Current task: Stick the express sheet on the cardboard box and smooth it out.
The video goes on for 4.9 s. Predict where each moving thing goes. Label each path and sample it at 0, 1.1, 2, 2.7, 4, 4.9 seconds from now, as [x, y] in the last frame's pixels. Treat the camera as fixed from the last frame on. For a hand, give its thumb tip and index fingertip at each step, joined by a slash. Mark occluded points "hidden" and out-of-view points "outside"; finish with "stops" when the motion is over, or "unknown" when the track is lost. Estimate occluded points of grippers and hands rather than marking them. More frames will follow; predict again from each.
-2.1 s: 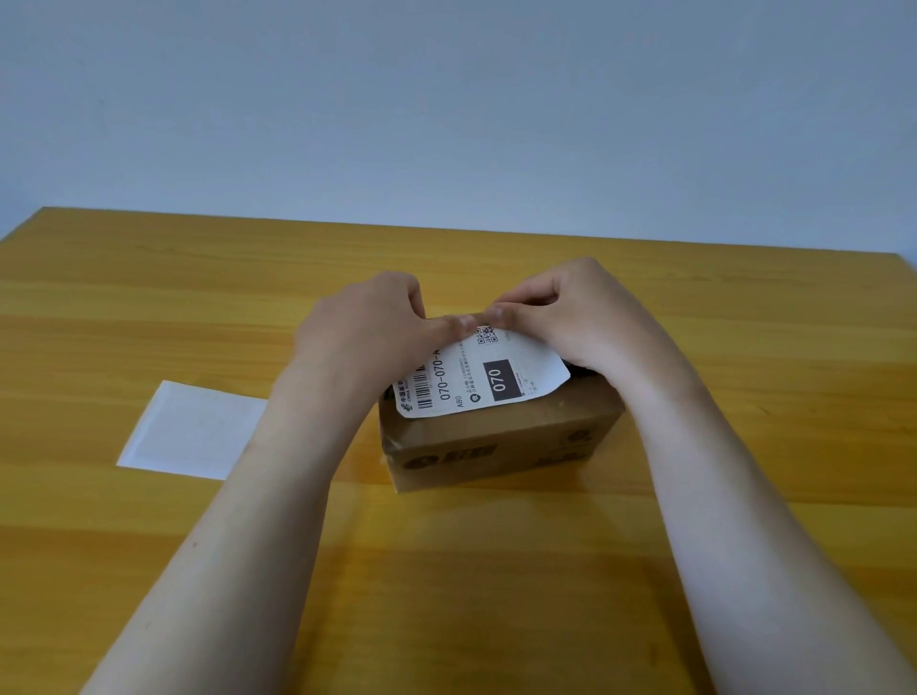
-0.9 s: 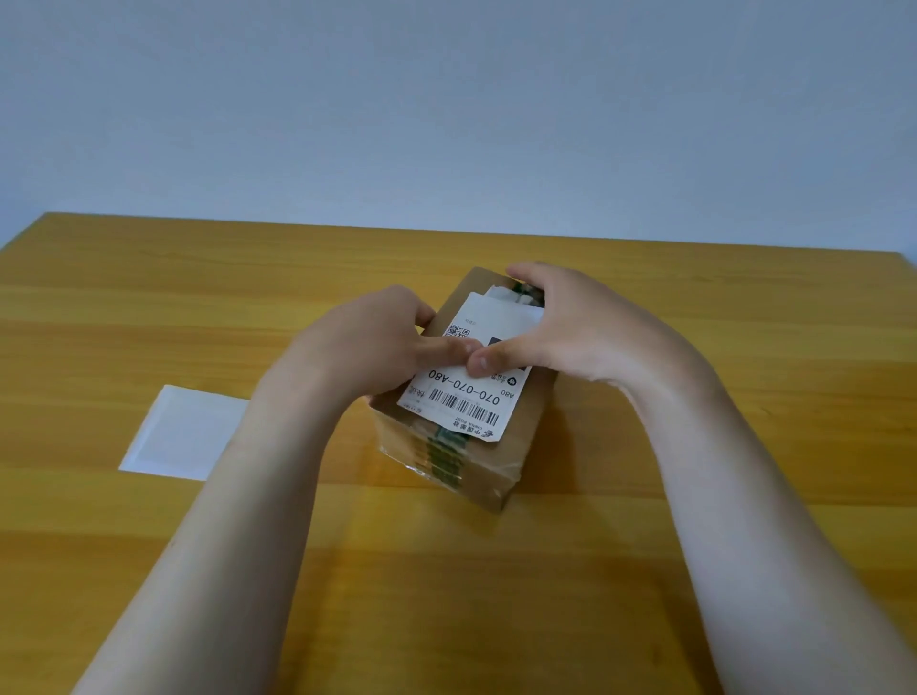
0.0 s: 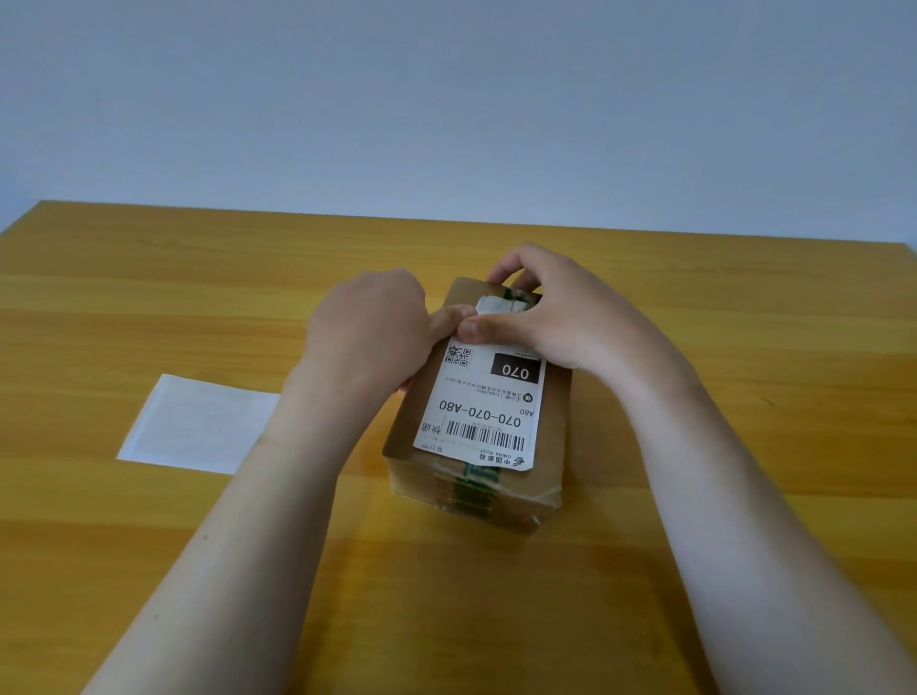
brown cardboard box: [481, 406] [466, 377] [471, 388] [478, 402] [474, 369] [483, 405]
white printed shipping label: [484, 393] [468, 357] [472, 371] [479, 387] [471, 352] [479, 391]
left hand: [469, 299]/[407, 347] [477, 361]/[456, 354] [465, 302]/[416, 330] [446, 281]/[408, 322] [473, 319]/[404, 308] [466, 305]/[415, 302]
right hand: [453, 326]/[484, 285] [463, 324]/[477, 249] [452, 323]/[478, 270] [465, 300]/[490, 292] [454, 343]/[484, 246] [455, 321]/[484, 281]

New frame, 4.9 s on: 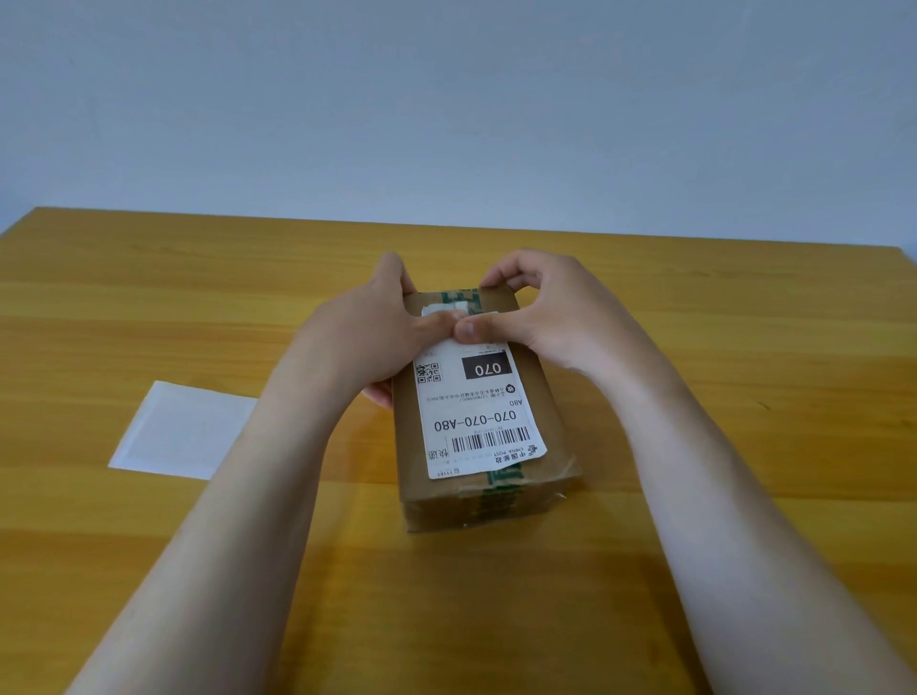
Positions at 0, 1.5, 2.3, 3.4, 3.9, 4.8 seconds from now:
brown cardboard box: [479, 410] [485, 387] [482, 426] [475, 397] [474, 401] [468, 348]
white printed shipping label: [474, 396] [484, 367] [475, 416] [469, 379] [470, 383] [482, 318]
left hand: [461, 309]/[410, 307] [483, 337]/[414, 311] [470, 315]/[403, 324] [475, 354]/[412, 322] [457, 301]/[395, 302] [455, 277]/[374, 256]
right hand: [450, 326]/[479, 285] [457, 368]/[465, 257] [448, 341]/[495, 363] [449, 379]/[465, 364] [453, 312]/[473, 353] [475, 277]/[508, 243]

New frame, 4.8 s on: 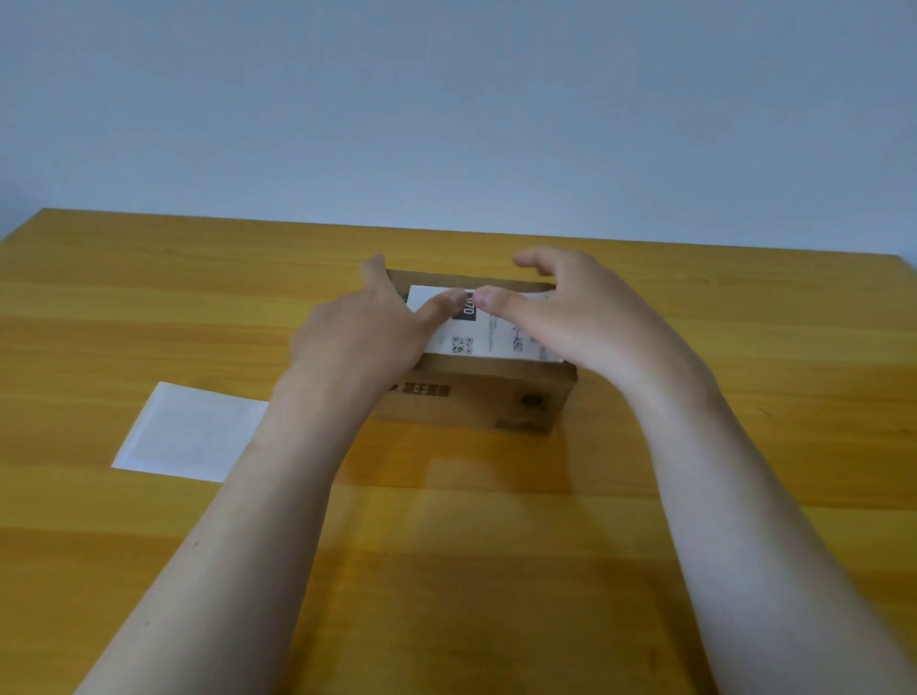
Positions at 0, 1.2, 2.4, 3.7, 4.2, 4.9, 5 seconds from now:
brown cardboard box: [470, 353] [482, 398] [468, 396] [475, 367] [482, 386] [485, 408] [484, 408]
white printed shipping label: [484, 322] [499, 372] [473, 364] [475, 322] [479, 341] [480, 364] [481, 364]
left hand: [458, 282]/[377, 261] [469, 322]/[408, 314] [465, 312]/[407, 323] [481, 311]/[418, 253] [470, 304]/[424, 282] [436, 276]/[411, 302] [437, 276]/[412, 302]
right hand: [477, 283]/[510, 249] [470, 332]/[527, 324] [472, 314]/[487, 292] [474, 308]/[510, 249] [475, 303]/[508, 277] [495, 281]/[513, 298] [503, 278]/[519, 298]

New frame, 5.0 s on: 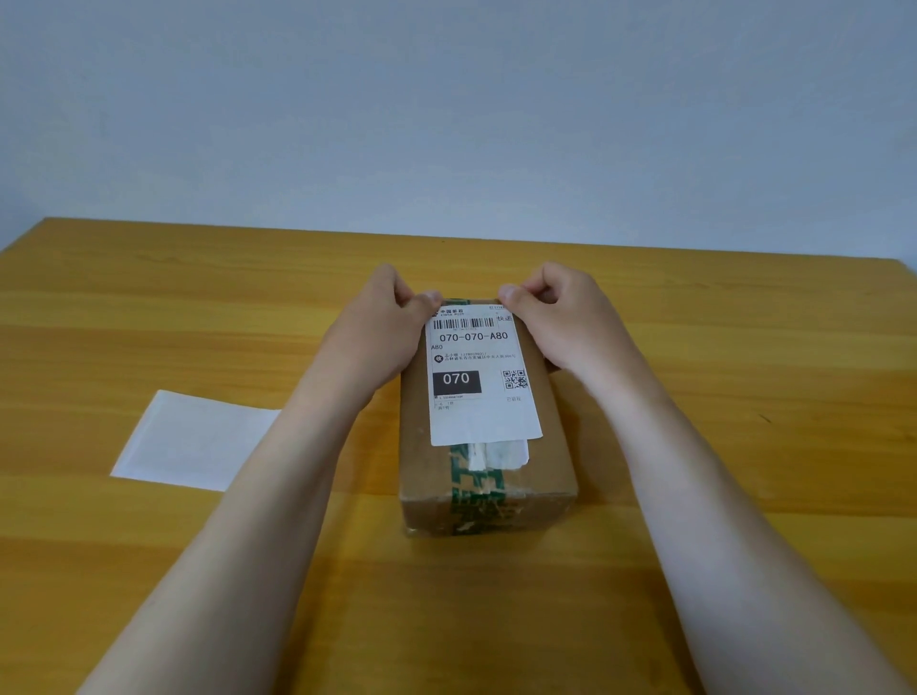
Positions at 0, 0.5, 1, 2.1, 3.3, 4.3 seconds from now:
brown cardboard box: [483, 416] [488, 389] [472, 375] stops
white printed shipping label: [480, 371] [484, 345] [475, 332] stops
left hand: [435, 283]/[411, 309] [437, 259]/[420, 273] [475, 313]/[448, 248] [476, 367]/[487, 300] [474, 392]/[432, 274] [480, 315]/[476, 298]
right hand: [502, 285]/[517, 305] [519, 254]/[513, 271] [472, 318]/[500, 253] [492, 372]/[471, 310] [503, 393]/[497, 266] [476, 312]/[473, 300]

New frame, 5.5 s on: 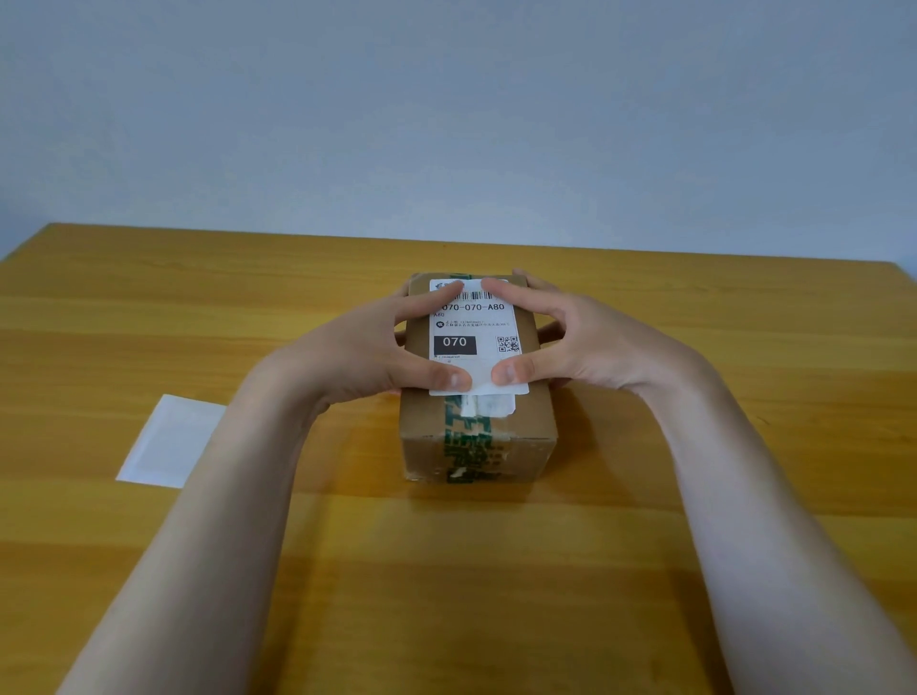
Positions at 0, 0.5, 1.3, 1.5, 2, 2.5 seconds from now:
left hand: [467, 378]/[465, 284] [472, 391]/[452, 269] [489, 407]/[465, 280] [506, 415]/[477, 288] [522, 419]/[479, 307] [512, 440]/[484, 341]
right hand: [492, 382]/[472, 284] [501, 392]/[487, 274] [558, 424]/[545, 283] [574, 437]/[559, 308] [565, 419]/[563, 350] [612, 442]/[584, 353]

